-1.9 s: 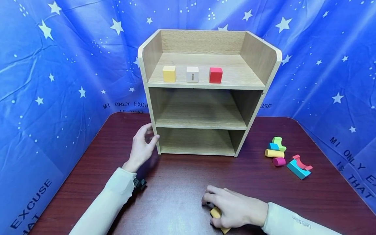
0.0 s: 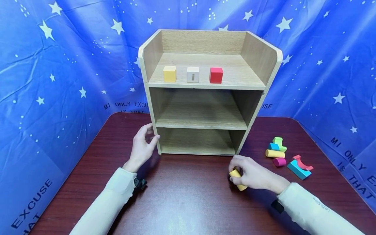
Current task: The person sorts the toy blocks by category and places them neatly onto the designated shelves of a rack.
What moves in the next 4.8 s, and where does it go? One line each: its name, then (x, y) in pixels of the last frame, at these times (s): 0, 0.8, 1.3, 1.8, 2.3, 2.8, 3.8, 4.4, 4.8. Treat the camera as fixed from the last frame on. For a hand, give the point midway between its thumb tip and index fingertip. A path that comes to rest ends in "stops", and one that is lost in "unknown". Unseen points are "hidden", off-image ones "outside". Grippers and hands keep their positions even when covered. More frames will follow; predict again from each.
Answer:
yellow wooden cylinder: (238, 180) (247, 168) (255, 161) (260, 155) stops
right hand: (235, 178) (245, 164) (254, 157) (260, 152) (259, 151) (259, 152) (263, 144) (270, 142) (274, 143)

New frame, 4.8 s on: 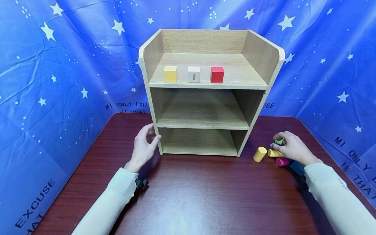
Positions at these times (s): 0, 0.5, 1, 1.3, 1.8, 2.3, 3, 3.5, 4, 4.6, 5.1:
blue wooden cube: (274, 146) (274, 146) (274, 146) (273, 145) (272, 146) (272, 146) (273, 140) (274, 135) (273, 132) (273, 131) (267, 128)
right hand: (277, 143) (276, 145) (275, 146) (274, 145) (273, 145) (274, 146) (277, 139) (277, 133) (276, 130) (275, 130) (270, 127)

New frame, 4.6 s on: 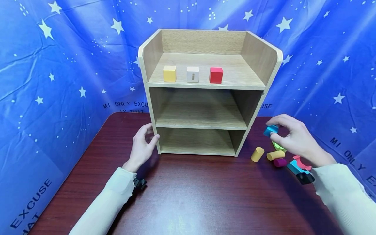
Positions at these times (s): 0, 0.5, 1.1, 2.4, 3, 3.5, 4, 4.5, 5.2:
blue wooden cube: (271, 131) (265, 129) (261, 113) (242, 76) (237, 75) stops
right hand: (273, 130) (268, 127) (263, 111) (244, 73) (239, 72) (237, 72) (236, 70) (240, 72) (248, 83)

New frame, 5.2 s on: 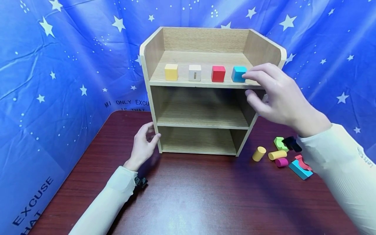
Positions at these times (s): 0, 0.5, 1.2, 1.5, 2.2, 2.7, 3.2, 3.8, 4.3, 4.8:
right hand: (251, 82) (254, 96) (253, 113) (257, 121) (263, 133) (267, 135) (269, 135) (271, 137) (269, 141) (267, 144)

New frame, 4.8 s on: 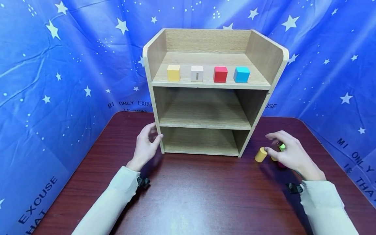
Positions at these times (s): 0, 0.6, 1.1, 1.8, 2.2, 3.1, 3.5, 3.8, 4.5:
right hand: (269, 144) (268, 146) (268, 151) (266, 154) (266, 154) (267, 152) (267, 151) stops

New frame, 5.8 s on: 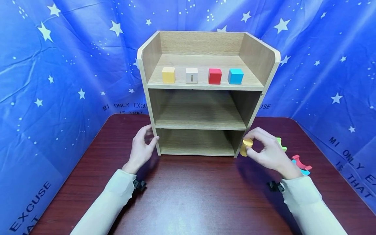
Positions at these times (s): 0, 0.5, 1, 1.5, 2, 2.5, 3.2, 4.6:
yellow wooden cylinder: (246, 147) (233, 140) (219, 133) (207, 124) (193, 117) (182, 114) (173, 116) (173, 115)
right hand: (251, 145) (237, 139) (222, 130) (210, 120) (196, 114) (184, 111) (174, 111) (182, 112)

